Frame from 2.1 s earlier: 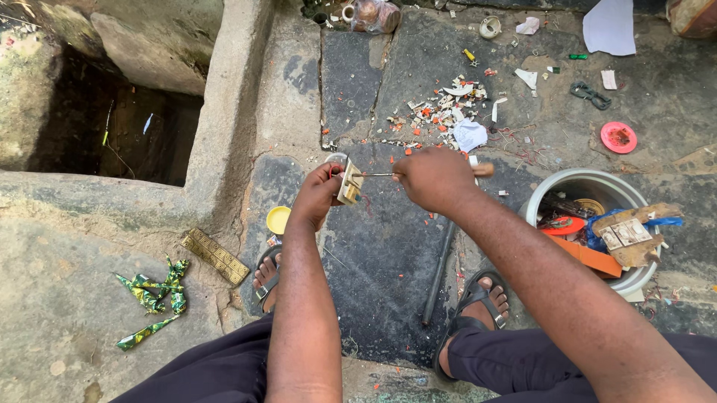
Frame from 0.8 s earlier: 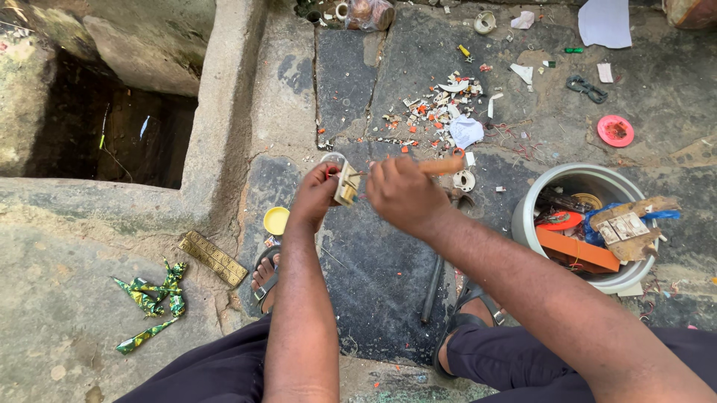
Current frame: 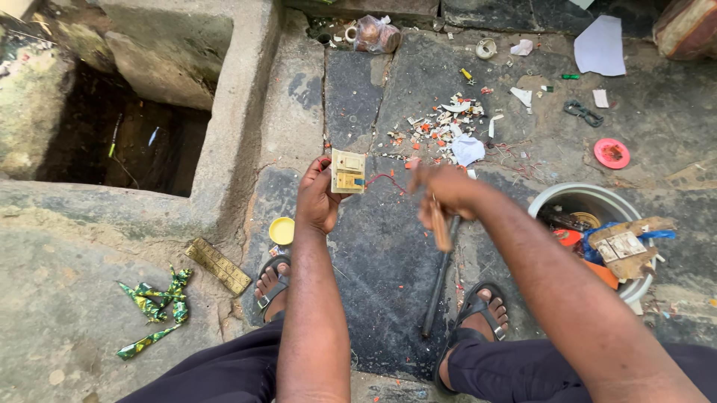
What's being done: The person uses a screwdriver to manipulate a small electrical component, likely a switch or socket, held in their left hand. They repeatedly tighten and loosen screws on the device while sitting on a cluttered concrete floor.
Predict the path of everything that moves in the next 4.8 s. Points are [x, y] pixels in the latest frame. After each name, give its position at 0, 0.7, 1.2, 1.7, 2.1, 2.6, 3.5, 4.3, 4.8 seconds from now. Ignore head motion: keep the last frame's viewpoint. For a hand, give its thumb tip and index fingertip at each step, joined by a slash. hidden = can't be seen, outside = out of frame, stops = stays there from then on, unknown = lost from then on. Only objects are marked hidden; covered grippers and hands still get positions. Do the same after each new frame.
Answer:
screwdriver with orange-brown handle: [436, 213] [409, 158] [409, 157] [412, 162] [407, 169] [404, 169] [413, 158] stops
left hand: [330, 166]/[335, 158] [321, 162]/[324, 154] [318, 162]/[321, 150] [323, 162]/[326, 152] [328, 172]/[331, 164] [322, 172]/[324, 165] [326, 170]/[329, 163] stops
right hand: [416, 179]/[413, 194] [417, 171]/[414, 150] [420, 167]/[427, 150] [422, 166]/[439, 172] [410, 177]/[426, 170] [405, 172]/[428, 174] [425, 165]/[430, 142] [421, 174]/[419, 153] [434, 168]/[432, 148]

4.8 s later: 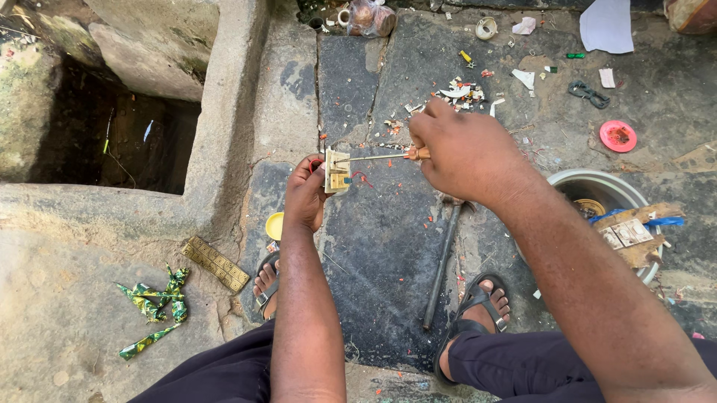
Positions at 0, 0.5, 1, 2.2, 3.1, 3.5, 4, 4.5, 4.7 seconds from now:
right hand: [430, 164]/[428, 143] [429, 161]/[426, 146] [423, 154]/[439, 145] [414, 166]/[424, 156] [424, 159]/[433, 151] [426, 157]/[432, 151] [420, 166]/[434, 154] [420, 169]/[434, 152] [418, 159]/[434, 160]

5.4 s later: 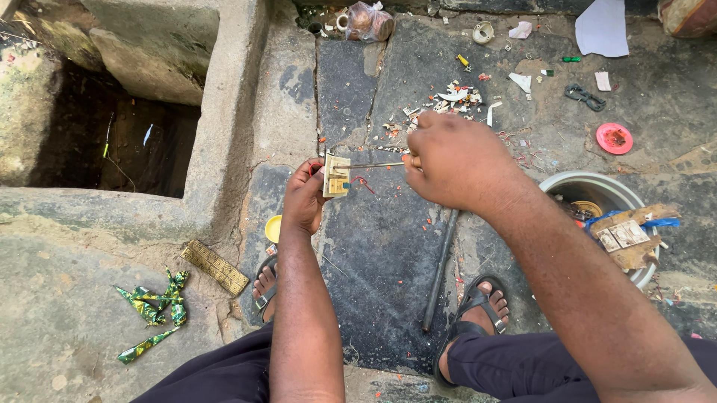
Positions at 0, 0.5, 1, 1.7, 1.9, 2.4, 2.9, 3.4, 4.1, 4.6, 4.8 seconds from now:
right hand: [416, 168]/[425, 154] [411, 168]/[420, 158] [408, 180]/[426, 171] [404, 173]/[418, 161] [413, 165]/[400, 153] [412, 174]/[423, 157] [415, 178]/[414, 153] [411, 168]/[427, 166] [412, 169]/[427, 165] [411, 180]/[408, 164] [409, 175]/[431, 168]

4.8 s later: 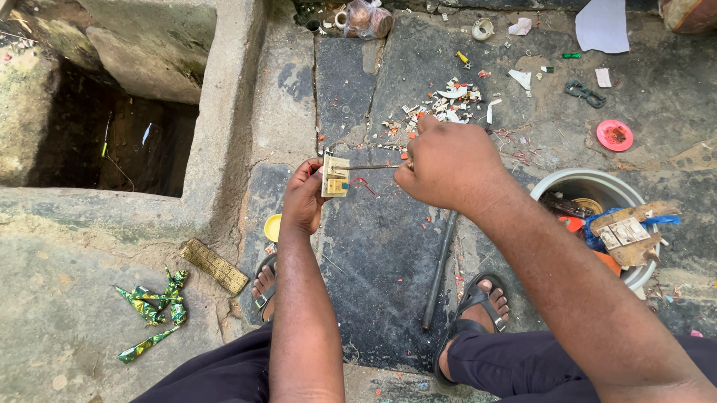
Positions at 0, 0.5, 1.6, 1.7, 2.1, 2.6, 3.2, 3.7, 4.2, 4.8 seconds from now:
cream electrical switch block with red wire: [335, 177] [336, 176] [340, 181] [347, 185] [365, 185] [373, 180] [379, 175] [379, 179] stops
screwdriver with orange-brown handle: [403, 166] [400, 168] [428, 213] [422, 229] [405, 237] stops
left hand: [321, 168]/[325, 163] [322, 169]/[326, 163] [326, 177]/[331, 170] [336, 178]/[341, 173] [356, 179]/[360, 175] [370, 174]/[367, 169] [367, 174]/[365, 157] [376, 175]/[372, 167] [372, 169]/[367, 168] [373, 175]/[368, 173]
right hand: [408, 172]/[431, 164] [411, 178]/[422, 156] [429, 219]/[439, 207] [423, 235]/[434, 222] [395, 192]/[395, 194] [378, 179]/[376, 175] [387, 171]/[383, 177] [387, 171]/[382, 176] [384, 174]/[380, 181] [383, 176]/[380, 183]

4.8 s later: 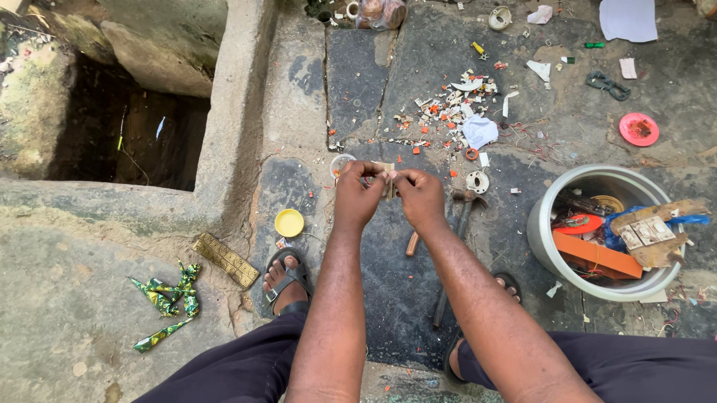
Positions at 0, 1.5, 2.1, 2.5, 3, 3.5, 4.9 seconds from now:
cream electrical switch block with red wire: [385, 179] [386, 184] [388, 183] [388, 186] [390, 208] [388, 211] [376, 240]
left hand: [382, 174]/[377, 171] [384, 184]/[380, 175] [385, 178]/[383, 174] [383, 182]/[384, 171] [386, 207]/[383, 186] [385, 211]/[382, 199] [372, 232]/[371, 231]
right hand: [392, 175]/[390, 181] [392, 178]/[392, 183] [392, 177]/[391, 184] [395, 178]/[393, 186] [397, 200]/[395, 205] [393, 207]/[392, 209] [403, 210]/[401, 208]

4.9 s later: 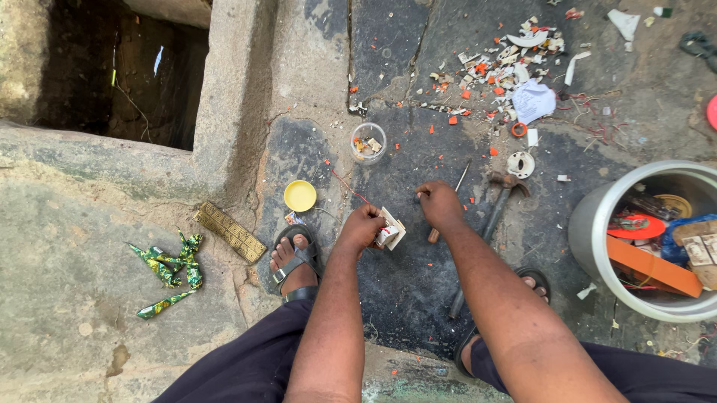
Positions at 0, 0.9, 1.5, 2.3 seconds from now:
cream electrical switch block with red wire: [389, 229] [386, 221] [387, 206] [395, 229]
left hand: [385, 220]/[383, 218] [379, 214]/[378, 212] [378, 194]/[379, 190] [392, 215]/[390, 194]
right hand: [421, 195]/[419, 191] [387, 145]/[387, 139] [403, 197]/[396, 185] [433, 215]/[422, 207]

